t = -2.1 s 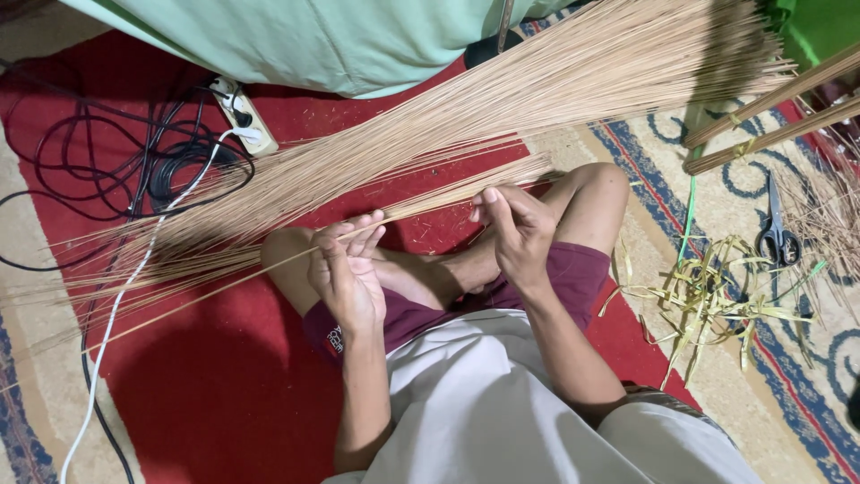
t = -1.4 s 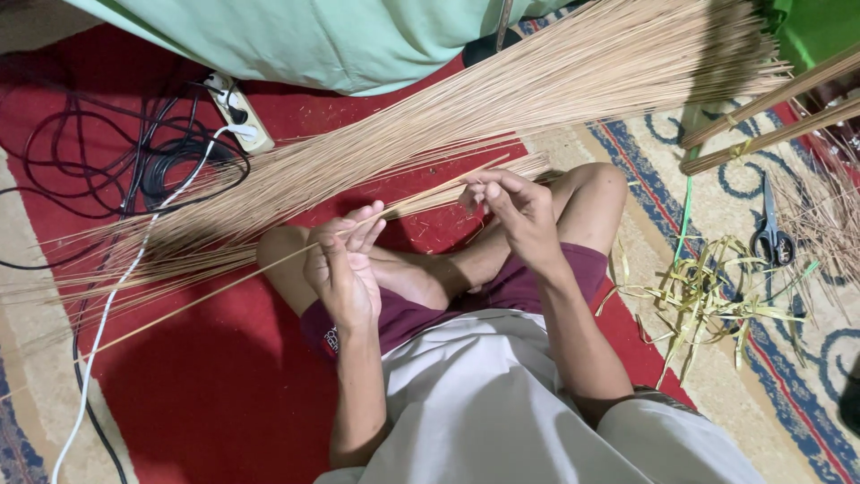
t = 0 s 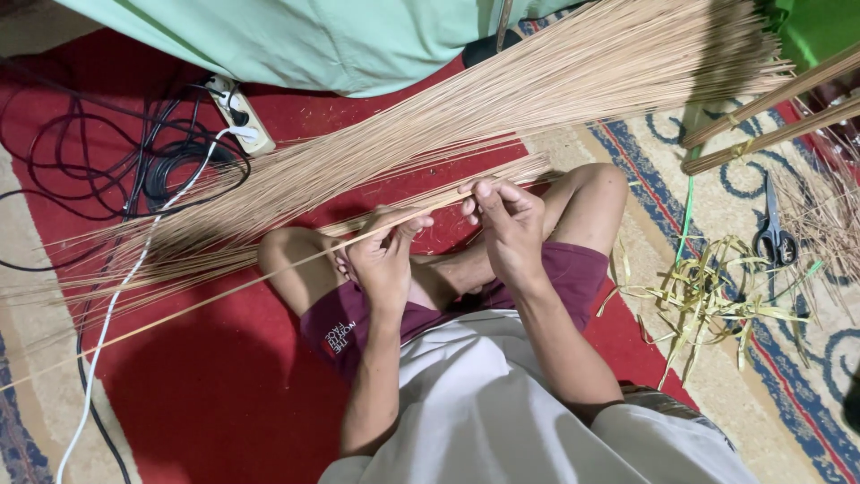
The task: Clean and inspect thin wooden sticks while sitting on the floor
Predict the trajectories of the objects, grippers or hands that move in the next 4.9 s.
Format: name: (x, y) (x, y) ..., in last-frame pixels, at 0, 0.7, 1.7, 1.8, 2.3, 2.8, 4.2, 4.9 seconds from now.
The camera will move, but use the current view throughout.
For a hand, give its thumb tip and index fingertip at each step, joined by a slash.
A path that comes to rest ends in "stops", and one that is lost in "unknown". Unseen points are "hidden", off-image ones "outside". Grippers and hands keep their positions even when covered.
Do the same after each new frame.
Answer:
thin wooden stick: (245, 285) (270, 211) (252, 252) (254, 249) (249, 259) (251, 255) (292, 206) hidden
left hand: (428, 216)/(431, 218) (405, 237)/(405, 229) (371, 222)/(400, 214) (362, 222)/(391, 214) (369, 230)/(399, 225) (373, 228)/(401, 227) (353, 196)/(370, 200) (386, 213)/(382, 202)
right hand: (480, 183)/(470, 200) (560, 148)/(541, 153) (494, 189)/(477, 193) (472, 204)/(462, 203) (480, 207)/(467, 204) (473, 211)/(465, 207) (537, 157)/(548, 160) (513, 161)/(514, 155)

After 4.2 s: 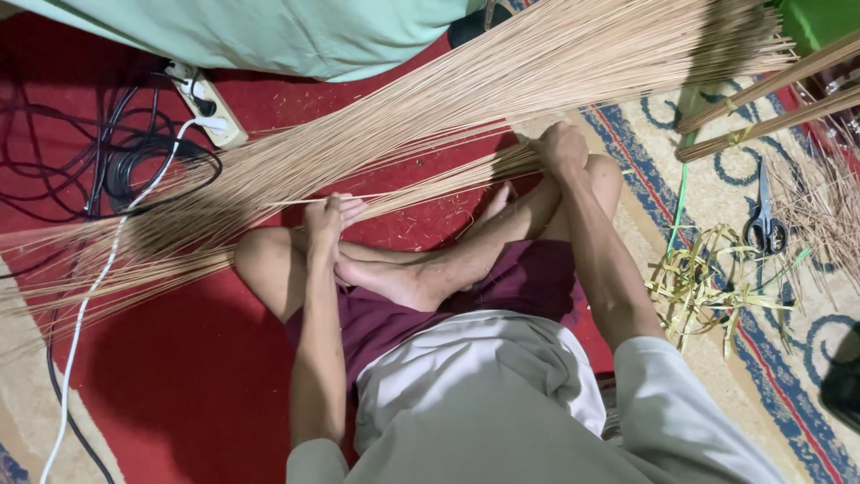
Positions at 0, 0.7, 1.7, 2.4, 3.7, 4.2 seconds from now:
thin wooden stick: hidden hidden hidden (406, 143) (358, 177) (324, 229)
left hand: (334, 192)/(352, 195) (370, 207)/(365, 195) (353, 187)/(359, 185) (360, 178)/(362, 180) (274, 203)/(299, 191) (261, 250)/(291, 232)
right hand: (529, 144)/(540, 147) (503, 149)/(504, 143) (467, 151)/(469, 145) (449, 108)/(456, 124) (438, 139)/(411, 113) (365, 200)/(355, 203)

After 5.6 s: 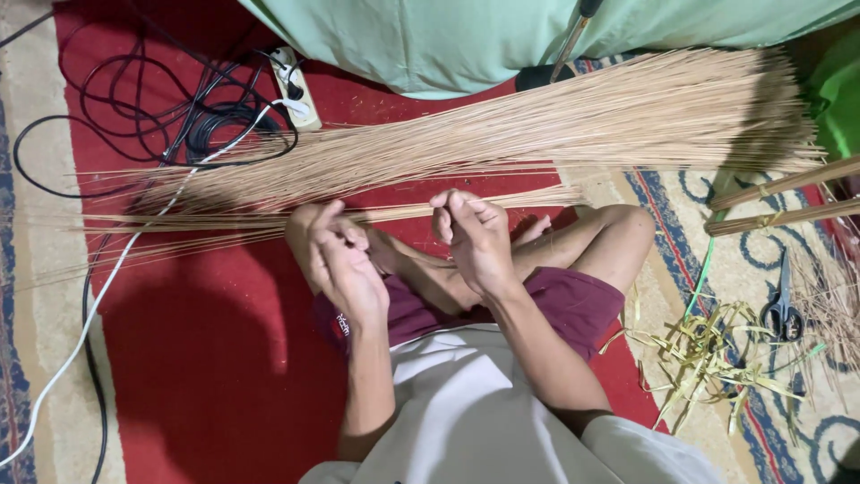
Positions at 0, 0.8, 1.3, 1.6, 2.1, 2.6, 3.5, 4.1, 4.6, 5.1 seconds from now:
thin wooden stick: (396, 218) (409, 220) (411, 231) (489, 215) (468, 225) (438, 224) (399, 228) (355, 229) (332, 233) (313, 233)
left hand: (326, 231)/(336, 201) (318, 240)/(341, 228) (383, 230)/(407, 229) (335, 228)/(363, 229) (377, 224)/(407, 233) (402, 223)/(432, 229) (415, 217)/(442, 222) (411, 215)/(441, 222) (395, 217)/(425, 219) (410, 220)/(439, 228)
right hand: (456, 195)/(433, 201) (480, 194)/(461, 200) (449, 213)/(441, 226) (474, 209)/(455, 225) (486, 210)/(472, 232) (490, 209)/(488, 194) (509, 202)/(506, 190) (507, 203)/(503, 192) (524, 202)/(518, 189) (503, 214)/(492, 203)

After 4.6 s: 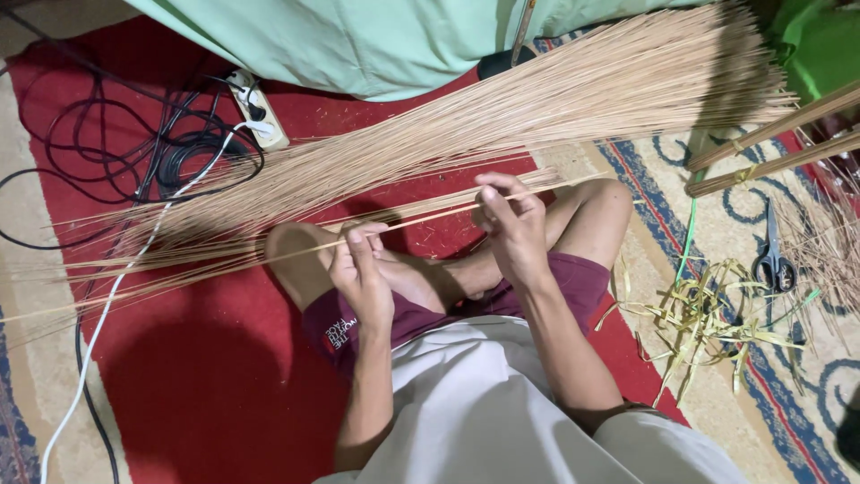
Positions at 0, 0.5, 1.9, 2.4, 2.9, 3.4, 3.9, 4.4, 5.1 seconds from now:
thin wooden stick: (296, 253) (275, 256) (268, 255) (266, 255) (261, 255) (261, 264) (259, 264) (261, 270) (252, 274)
left hand: (356, 228)/(389, 225) (371, 229)/(403, 232) (345, 236)/(372, 234) (343, 235)/(368, 229) (330, 233)/(360, 231) (346, 237)/(374, 235) (324, 239)/(351, 235) (340, 240)/(367, 235) (332, 231)/(358, 224)
right hand: (485, 194)/(478, 182) (465, 209)/(454, 200) (487, 222)/(468, 223) (486, 220)/(470, 217) (472, 222)/(480, 185) (488, 188)/(474, 217) (453, 226)/(476, 151) (462, 204)/(465, 197) (479, 206)/(468, 236)

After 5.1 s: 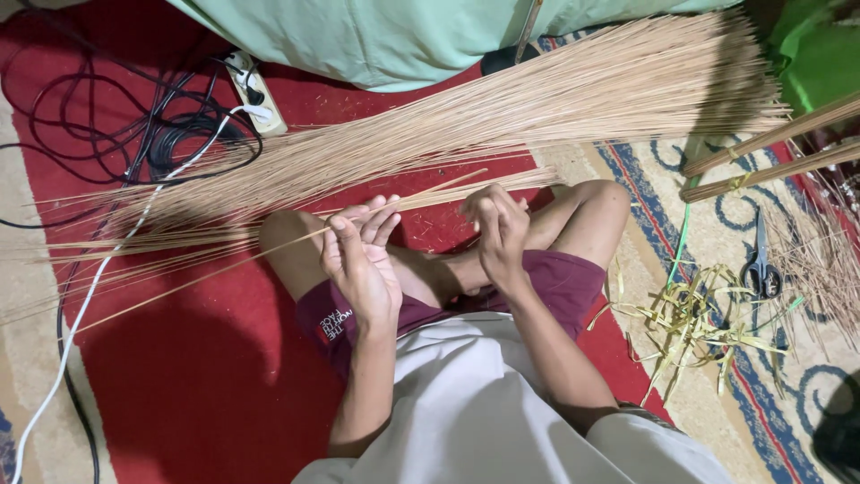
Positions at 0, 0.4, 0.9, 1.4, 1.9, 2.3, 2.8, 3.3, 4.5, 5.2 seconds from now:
thin wooden stick: (253, 258) (252, 257) (254, 260) (242, 245) (225, 231) (265, 200) (293, 186) (306, 195) hidden hidden
thin wooden stick: hidden hidden hidden hidden hidden hidden hidden hidden (433, 166) (422, 151)
left hand: (336, 218)/(363, 213) (349, 215)/(374, 212) (348, 210)/(378, 201) (351, 205)/(381, 201) (406, 194)/(416, 188) (307, 183)/(326, 180) (312, 180)/(311, 190) (338, 186)/(353, 189) (390, 183)/(390, 186) (322, 171)/(348, 168)
right hand: (485, 199)/(471, 229) (456, 177)/(449, 205) (439, 213)/(433, 219) (467, 176)/(452, 184) (453, 187)/(449, 187) (503, 138)/(503, 145) (533, 165)/(541, 165) (541, 161)/(558, 167) (465, 147)/(466, 156) (513, 111)/(505, 120)

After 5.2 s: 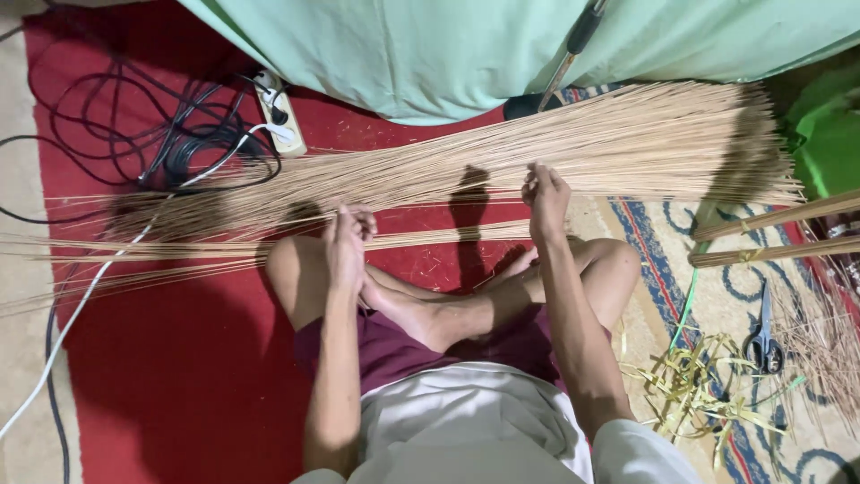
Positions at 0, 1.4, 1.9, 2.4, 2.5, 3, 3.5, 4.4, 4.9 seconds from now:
thin wooden stick: (443, 195) (528, 205) (475, 218) (491, 223) (491, 211) (485, 209) (483, 209) (491, 238) (473, 254)
left hand: (342, 207)/(368, 205) (386, 243)/(415, 230) (362, 253)/(395, 243) (373, 254)/(399, 250) (378, 257)/(404, 251) (385, 246)/(406, 234) (381, 242)/(406, 237) (408, 265)/(432, 262) (386, 263)/(422, 264)
right hand: (538, 164)/(529, 172) (441, 221)/(436, 194) (433, 248)/(427, 254) (455, 227)/(439, 227) (455, 222)/(441, 233) (454, 245)/(445, 264) (459, 208)/(451, 219) (505, 222)/(484, 234) (554, 227)/(532, 240)

